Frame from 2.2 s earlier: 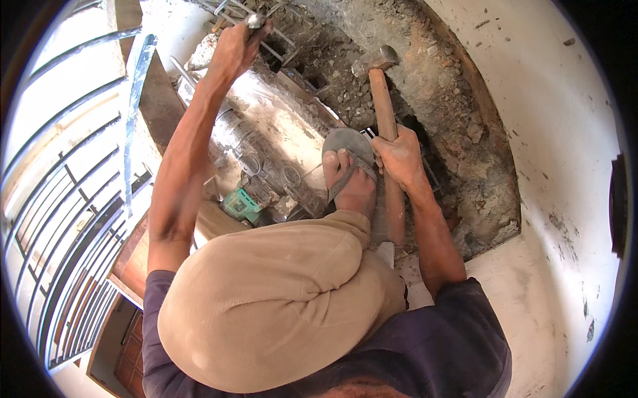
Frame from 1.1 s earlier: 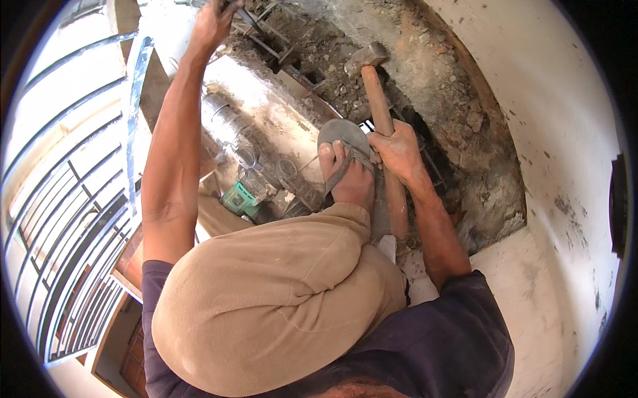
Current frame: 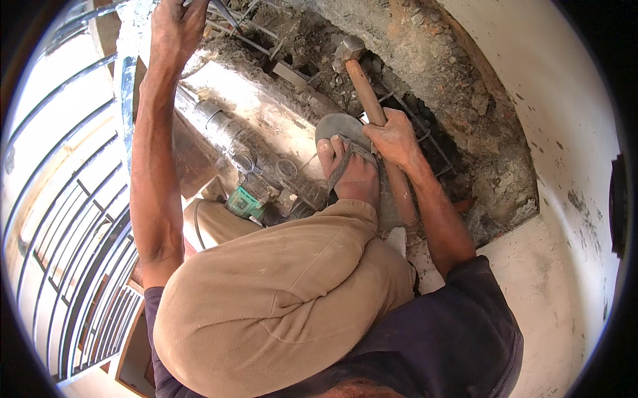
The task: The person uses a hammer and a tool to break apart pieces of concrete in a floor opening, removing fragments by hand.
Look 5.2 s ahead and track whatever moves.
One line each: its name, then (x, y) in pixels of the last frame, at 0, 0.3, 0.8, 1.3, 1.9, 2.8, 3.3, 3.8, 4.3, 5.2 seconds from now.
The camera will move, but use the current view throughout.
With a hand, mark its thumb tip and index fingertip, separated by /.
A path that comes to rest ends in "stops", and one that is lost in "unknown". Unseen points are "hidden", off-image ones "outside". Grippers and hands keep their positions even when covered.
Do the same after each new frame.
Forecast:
sledgehammer with wooden handle: (371, 104) (379, 101) (415, 80) (397, 85) (373, 69) (525, 117) (415, 19) outside (315, 23) (380, 39)
long steel rebar chisel: (214, 5) (230, 11) (315, 39) (294, 33) (275, 21) (273, 28) (255, 20) (257, 15) (263, 16) (325, 69)
left hand: outside outside (305, 44)/(310, 24) (286, 40)/(288, 20) (275, 30)/(269, 13) (269, 37)/(264, 19) (259, 30)/(242, 12) (259, 27)/(251, 10) (267, 25)/(253, 9) (310, 67)/(316, 47)
right hand: (365, 127)/(375, 127) (374, 130)/(381, 131) (390, 126)/(395, 122) (374, 149)/(381, 149) (346, 124)/(353, 114) (368, 113)/(373, 100) (353, 110)/(358, 99) (314, 102)/(327, 96) (330, 99)/(341, 101) (357, 100)/(364, 101)

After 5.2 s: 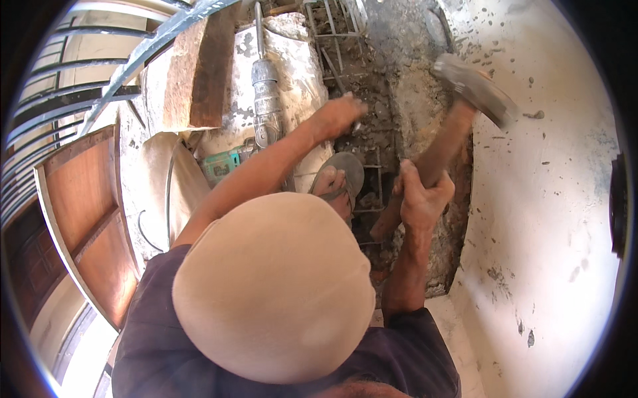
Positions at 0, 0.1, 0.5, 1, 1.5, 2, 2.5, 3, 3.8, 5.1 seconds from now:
sledgehammer with wooden handle: (446, 141) (431, 147) (436, 159) (439, 131) (429, 82) (399, 126) (417, 132) (401, 153) (400, 178) (380, 162)
long steel rebar chisel: (357, 119) (366, 103) (337, 67) (334, 22) (332, 17) (330, 12) (351, 29) (335, 98) (351, 106) (343, 92)
left hand: (349, 110)/(365, 102) (352, 102)/(370, 94) (332, 70)/(343, 66) (333, 16)/(329, 9) outside outside (354, 36)/(356, 37) (326, 99)/(346, 95) (341, 104)/(364, 96) (337, 92)/(356, 85)
right hand: (406, 160)/(408, 163) (395, 166)/(396, 172) (400, 179)/(401, 182) (395, 162)/(395, 168) (397, 77)/(397, 81) (383, 142)/(381, 147) (392, 150)/(389, 159) (376, 174)/(373, 183) (374, 193)/(375, 196) (366, 180)/(368, 172)

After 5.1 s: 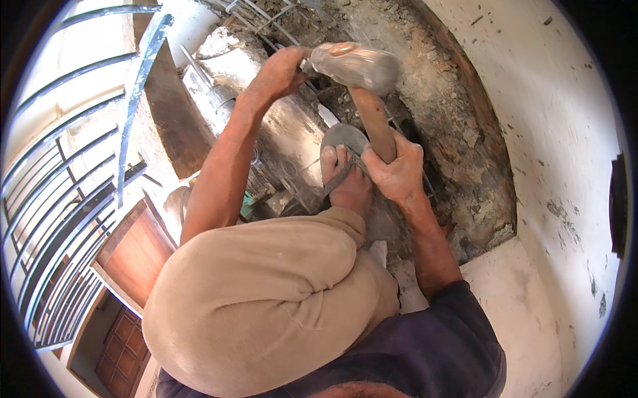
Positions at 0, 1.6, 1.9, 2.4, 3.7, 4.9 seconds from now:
sledgehammer with wooden handle: (374, 119) (406, 128) (384, 105) (160, 102) (232, 138) (242, 138)
long steel rebar chisel: (306, 68) (280, 44) (267, 87) (275, 89) (240, 82) (237, 87)
left hand: (299, 71)/(314, 53) outside/(196, 46) outside/(187, 16) (113, 38)/(126, 28) (174, 63)/(183, 62) (187, 64)/(194, 65)
right hand: (365, 147)/(368, 135) (394, 143)/(397, 150) (371, 138)/(373, 135) (208, 163)/(225, 129) (345, 113)/(355, 102) (341, 116)/(353, 108)

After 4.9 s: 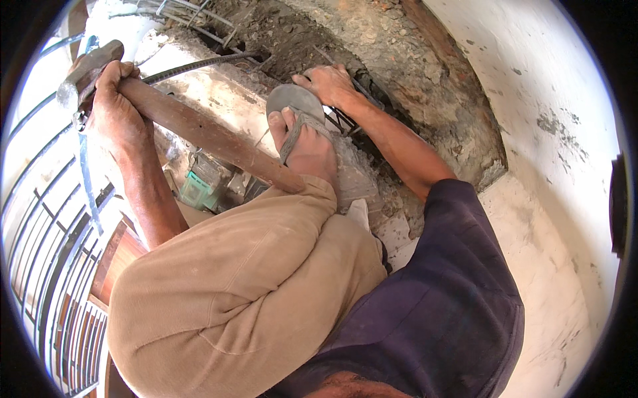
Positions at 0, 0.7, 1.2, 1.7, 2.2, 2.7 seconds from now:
sledgehammer with wooden handle: (184, 121) (191, 113) (68, 229) (72, 184) (71, 187) (61, 178)
long steel rebar chisel: (169, 73) (173, 68) (50, 97) (76, 91) (76, 96) (63, 102)
left hand: (118, 65)/(125, 64) (136, 58)/(142, 58) unknown
right hand: (295, 82)/(308, 73) (285, 96)/(286, 89) (262, 59)/(250, 43) (269, 42)/(258, 23) (272, 69)/(264, 49) (274, 63)/(268, 46)

